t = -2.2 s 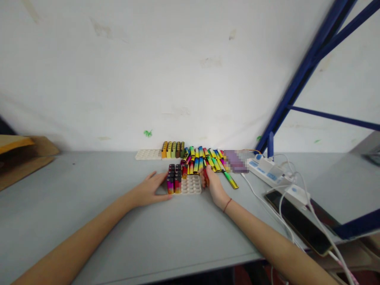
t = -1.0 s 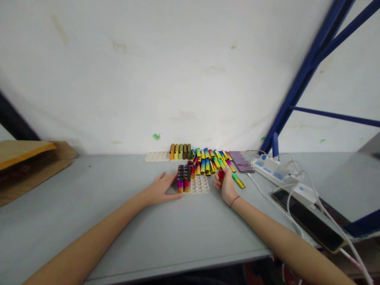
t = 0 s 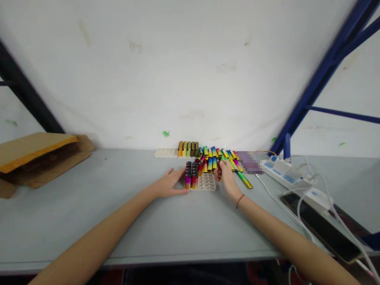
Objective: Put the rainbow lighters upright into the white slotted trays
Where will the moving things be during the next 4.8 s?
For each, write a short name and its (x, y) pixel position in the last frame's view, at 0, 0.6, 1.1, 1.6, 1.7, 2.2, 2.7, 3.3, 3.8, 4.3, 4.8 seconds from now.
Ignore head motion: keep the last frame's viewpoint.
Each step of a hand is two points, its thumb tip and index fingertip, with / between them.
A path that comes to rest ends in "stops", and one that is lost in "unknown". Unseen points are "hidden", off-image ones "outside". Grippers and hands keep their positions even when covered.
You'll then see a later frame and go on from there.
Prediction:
red rainbow lighter: (216, 172) (202, 168) stops
green rainbow lighter: (245, 180) (245, 180) (245, 180) (246, 181) (243, 181) (221, 169) (223, 170) (225, 171) (224, 172) (217, 169) (204, 174)

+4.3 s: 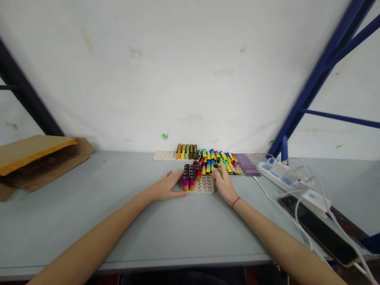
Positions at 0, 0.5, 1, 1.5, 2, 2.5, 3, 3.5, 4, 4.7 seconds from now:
green rainbow lighter: (216, 172) (202, 177) stops
purple rainbow lighter: hidden hidden hidden hidden (237, 172) (233, 181) (221, 172) (226, 162) (224, 166) hidden
yellow rainbow lighter: hidden hidden hidden hidden (233, 172) (224, 183) stops
right hand: (212, 169)/(211, 171) (205, 178)/(203, 170) (203, 179)/(199, 173) (233, 171)/(229, 165) (236, 178)/(237, 177) (234, 186)/(231, 186) (222, 174)/(222, 170) (222, 165)/(228, 165) (218, 163)/(220, 168) unknown

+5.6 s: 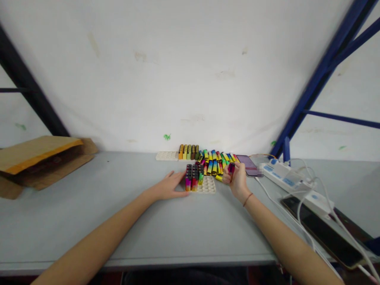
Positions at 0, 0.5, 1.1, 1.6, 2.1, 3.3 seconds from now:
purple rainbow lighter: (231, 170) (230, 171) (223, 176) (204, 180) (201, 180) (201, 180)
right hand: (233, 161)/(230, 172) (232, 162)/(230, 174) (219, 163)/(221, 170) (205, 179)/(206, 175) (224, 172)/(224, 175) (220, 166)/(220, 172)

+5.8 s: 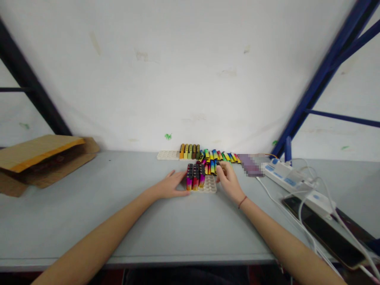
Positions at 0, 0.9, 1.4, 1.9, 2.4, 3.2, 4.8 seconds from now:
white slotted tray with lighters: (202, 185) (202, 185) (201, 184) (189, 186) (192, 186) (195, 186) (200, 187)
yellow rainbow lighter: hidden (202, 184) (196, 189) stops
magenta rainbow lighter: hidden hidden hidden (202, 170) (207, 164) (215, 179) (218, 171)
left hand: (189, 194)/(191, 171) (190, 194)/(192, 172) (187, 194)/(190, 175) (174, 193)/(181, 177) unknown

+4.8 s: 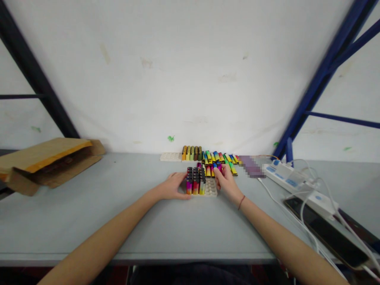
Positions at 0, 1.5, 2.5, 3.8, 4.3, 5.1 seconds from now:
white slotted tray with lighters: (202, 188) (200, 188) (193, 186) (200, 186) stops
magenta rainbow lighter: (220, 170) (207, 174) (204, 173) stops
red rainbow lighter: hidden hidden (212, 183) (217, 175) (221, 179) (222, 170)
left hand: (190, 198)/(191, 176) (187, 197)/(192, 177) (180, 195)/(183, 177) (188, 195)/(189, 177) stops
right hand: (214, 168)/(216, 170) (215, 174)/(208, 169) (216, 184)/(213, 185) (215, 170)/(219, 178) (218, 170)/(221, 177) (218, 168)/(217, 173)

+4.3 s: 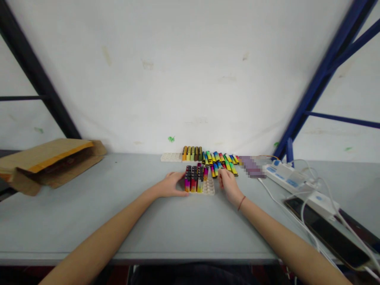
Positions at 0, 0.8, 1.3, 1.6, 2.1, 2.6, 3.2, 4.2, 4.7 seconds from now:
white slotted tray with lighters: (200, 186) (200, 186) (200, 186) (200, 186) (199, 186) (180, 184) (196, 180) (198, 182) (200, 186)
red rainbow lighter: (221, 179) (222, 169) (209, 176) (207, 175) (202, 173) stops
pink-purple rainbow lighter: (199, 165) (199, 165) (199, 165) (199, 165) (199, 165) (199, 166) (219, 183) (219, 174) (225, 178)
left hand: (188, 195)/(188, 178) (188, 195)/(190, 177) (188, 195)/(189, 177) (188, 195)/(189, 177) (187, 195)/(190, 176) (167, 193)/(175, 177) (185, 189)/(186, 172) (186, 190)/(189, 172) (187, 194)/(190, 174)
right hand: (218, 170)/(221, 177) (218, 168)/(217, 173) (211, 173)/(209, 170) (208, 177)/(206, 170) (214, 171)/(206, 166) (197, 177)/(195, 174) (224, 186)/(221, 187) (214, 178)/(215, 177) (225, 170)/(224, 182)

